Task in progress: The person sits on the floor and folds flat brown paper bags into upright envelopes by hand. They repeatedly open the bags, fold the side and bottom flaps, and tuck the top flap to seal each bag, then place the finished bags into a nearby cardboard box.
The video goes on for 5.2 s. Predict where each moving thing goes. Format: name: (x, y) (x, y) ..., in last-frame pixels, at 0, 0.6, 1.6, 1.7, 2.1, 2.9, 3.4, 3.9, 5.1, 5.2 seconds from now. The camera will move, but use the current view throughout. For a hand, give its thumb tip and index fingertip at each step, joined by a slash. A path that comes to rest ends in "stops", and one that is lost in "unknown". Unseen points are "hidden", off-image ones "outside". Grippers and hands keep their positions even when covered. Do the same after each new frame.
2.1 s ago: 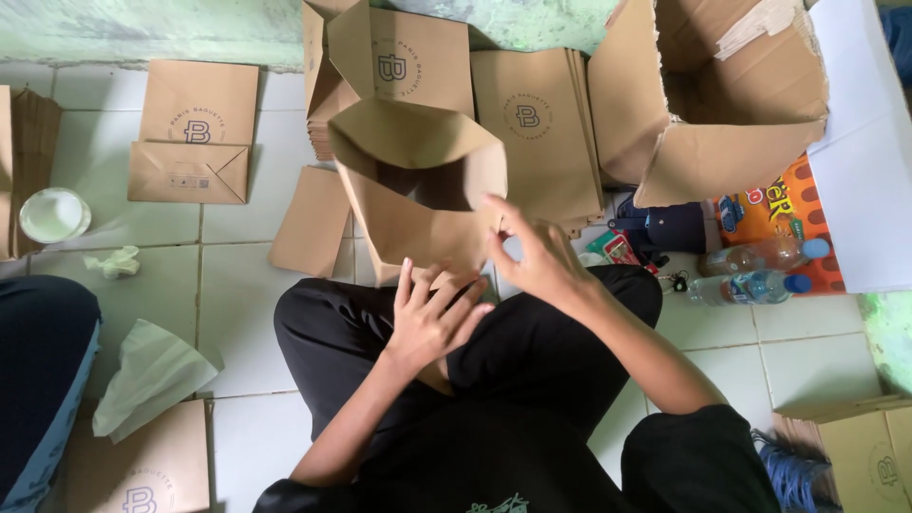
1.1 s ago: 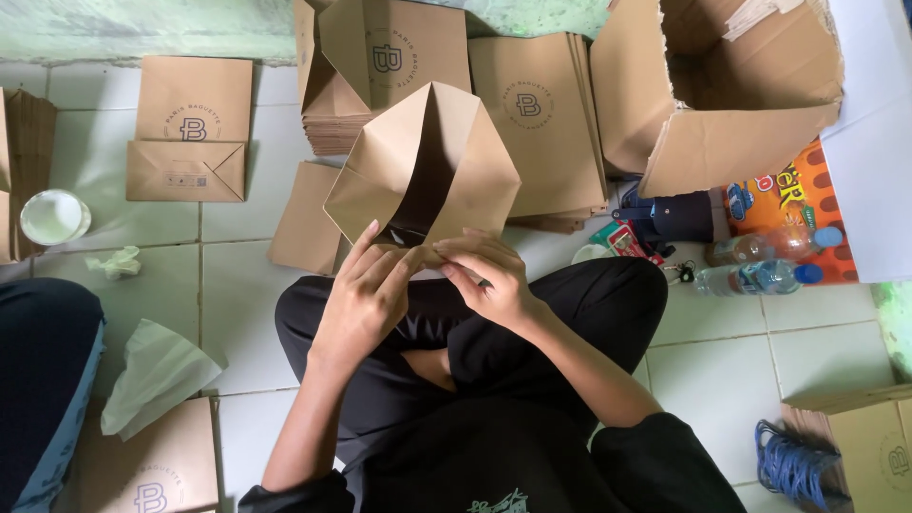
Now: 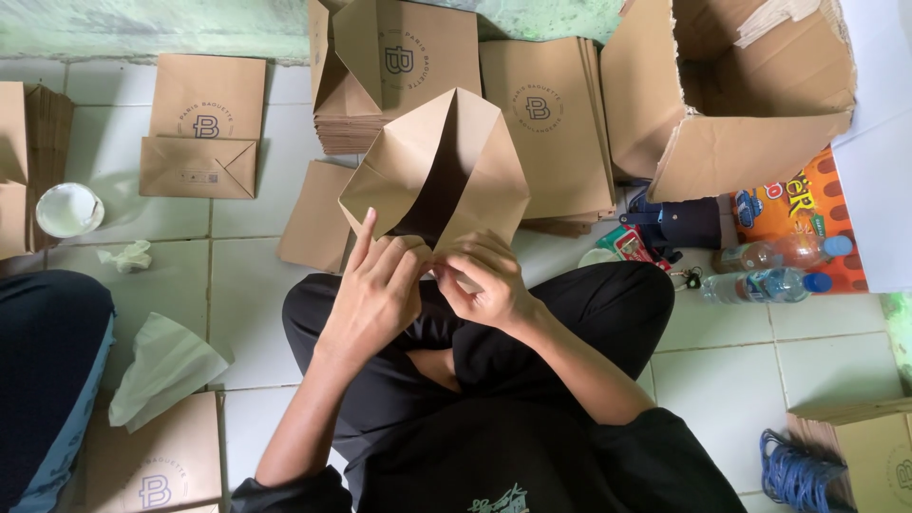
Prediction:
brown paper bag with logo: (437, 180) (422, 186) (456, 164) (464, 168) (445, 180) (478, 200) (448, 228) (446, 245) (457, 247) (454, 241)
left hand: (429, 258)/(426, 260) (413, 239)/(409, 248) (463, 253)/(461, 252) (453, 257)/(457, 258) (398, 266)/(414, 271) (478, 263)/(441, 214) (455, 283)/(471, 211) (482, 297)/(478, 212) (476, 270)/(484, 249) (480, 268)/(488, 256)
right hand: (436, 260)/(435, 267) (479, 266)/(474, 268) (469, 250)/(468, 246) (461, 256)/(464, 253) (471, 254)/(467, 250) (525, 226)/(531, 231) (490, 239)/(515, 255) (505, 271)/(504, 275) (493, 291)/(489, 248) (496, 279)/(490, 236)

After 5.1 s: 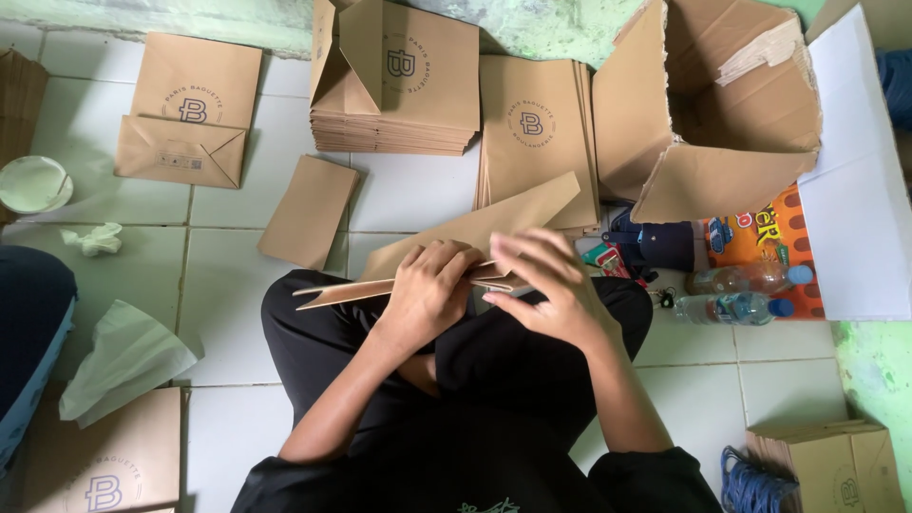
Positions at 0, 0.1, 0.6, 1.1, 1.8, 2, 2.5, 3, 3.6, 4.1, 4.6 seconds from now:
brown paper bag with logo: (456, 249) (452, 243) (458, 256) (467, 247) (462, 248) (468, 250) (472, 246) (502, 178) (469, 179) (475, 179) (464, 179)
left hand: (471, 274)/(481, 254) (474, 272)/(484, 261) (499, 293)/(484, 268) (437, 239)/(463, 235) (430, 243)/(466, 228) (426, 235)/(461, 223) (425, 231)/(457, 222) (411, 254)/(412, 258) (427, 251)/(426, 245) (423, 252)/(426, 249) (418, 257)/(422, 257)
right hand: (490, 295)/(491, 251) (492, 283)/(490, 240) (498, 279)/(514, 263) (517, 267)/(526, 277) (519, 268)/(525, 250) (533, 271)/(533, 253) (531, 279)/(532, 263) (501, 257)/(512, 262) (487, 241)/(480, 229) (494, 248)/(493, 237) (490, 249)/(489, 242)

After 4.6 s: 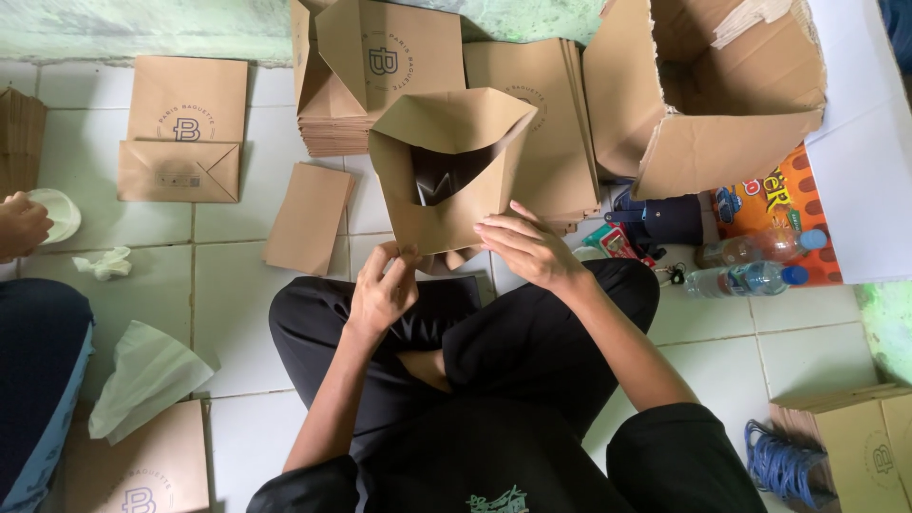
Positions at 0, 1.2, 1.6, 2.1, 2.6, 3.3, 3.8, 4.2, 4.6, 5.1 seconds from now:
brown paper bag with logo: (449, 174) (445, 168) (448, 170) (447, 174) (455, 198) (421, 242) (421, 248) (420, 251) (428, 231) (454, 248)
left hand: (411, 257)/(415, 256) (416, 248)/(420, 250) (429, 246)/(429, 245) (425, 247)/(436, 251) (486, 269)/(428, 218) (476, 276)/(456, 198) (485, 270)/(458, 202) (475, 274)/(456, 209) (465, 252)/(462, 216) (472, 246)/(469, 220)
right hand: (481, 243)/(479, 235) (485, 233)/(477, 229) (477, 235)/(468, 233) (468, 240)/(455, 239) (490, 202)/(483, 200) (493, 238)/(496, 250) (493, 249)/(492, 255) (478, 272)/(476, 249) (488, 243)/(492, 218) (484, 256)/(490, 259)

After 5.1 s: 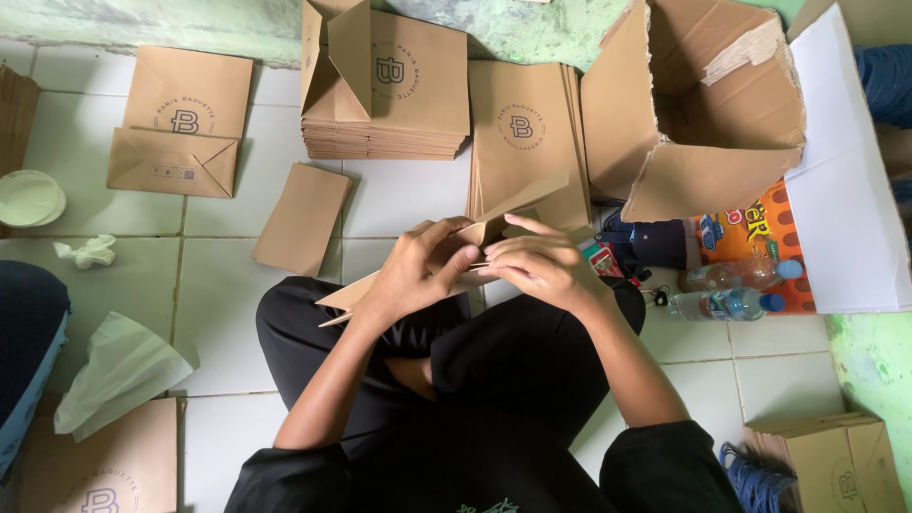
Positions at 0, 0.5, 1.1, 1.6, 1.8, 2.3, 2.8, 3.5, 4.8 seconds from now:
brown paper bag with logo: (456, 254) (459, 259) (465, 253) (457, 252) (455, 244) (449, 254) (458, 257) (441, 162) (429, 255)
left hand: (474, 253)/(471, 227) (462, 242)/(473, 240) (487, 267)/(475, 252) (468, 247)/(470, 249) (468, 245)/(471, 246) (480, 247)/(479, 237) (487, 236)/(487, 229) (433, 322)/(456, 245) (460, 307)/(479, 220)
right hand: (485, 263)/(491, 266) (480, 253)/(487, 244) (492, 244)/(492, 235) (492, 246)/(490, 245) (491, 245)/(487, 250) (491, 244)/(477, 241) (502, 243)/(488, 235) (552, 162)/(549, 182) (494, 264)/(505, 289)

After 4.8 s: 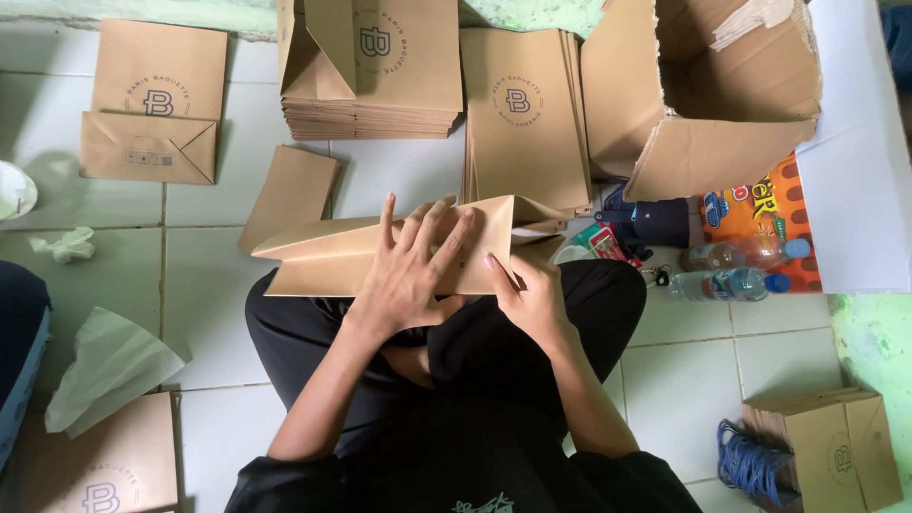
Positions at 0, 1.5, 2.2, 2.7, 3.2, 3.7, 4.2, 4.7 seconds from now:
brown paper bag with logo: (420, 249) (418, 265) (428, 258) (436, 262) (429, 264) (438, 268) (438, 264) (447, 267)
left hand: (455, 302)/(473, 211) (479, 287)/(481, 235) (488, 304)/(480, 222) (498, 305)/(484, 267) (491, 300)/(475, 268) (502, 303)/(485, 270) (505, 299)/(488, 264) (504, 290)/(487, 268)
right hand: (489, 257)/(502, 283) (476, 286)/(485, 258) (501, 257)/(512, 268) (510, 268)/(506, 272) (504, 275)/(506, 259) (500, 274)/(478, 246) (496, 270)/(483, 247) (500, 266)/(496, 261)

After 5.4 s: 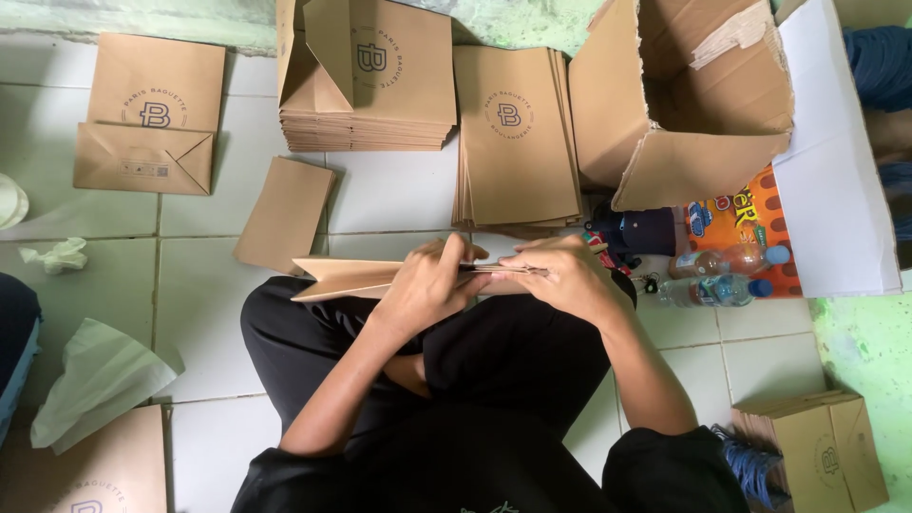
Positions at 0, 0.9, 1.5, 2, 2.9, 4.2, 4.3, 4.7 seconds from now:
brown paper bag with logo: (445, 275) (413, 235) (425, 155) (404, 173) (515, 157) (528, 160) stops
left hand: (491, 279)/(468, 260) (475, 233)/(475, 229) (392, 227)/(371, 217) (367, 216)/(352, 213) (466, 222)/(481, 181) (480, 182)/(458, 172) (474, 184)/(458, 175) (480, 182)/(486, 165)
right hand: (500, 272)/(500, 270) (494, 236)/(474, 218) (472, 219)/(494, 203) (461, 220)/(489, 189) (565, 238)/(552, 193) (571, 180)/(586, 174) (565, 176)/(577, 170) (561, 185)/(565, 180)

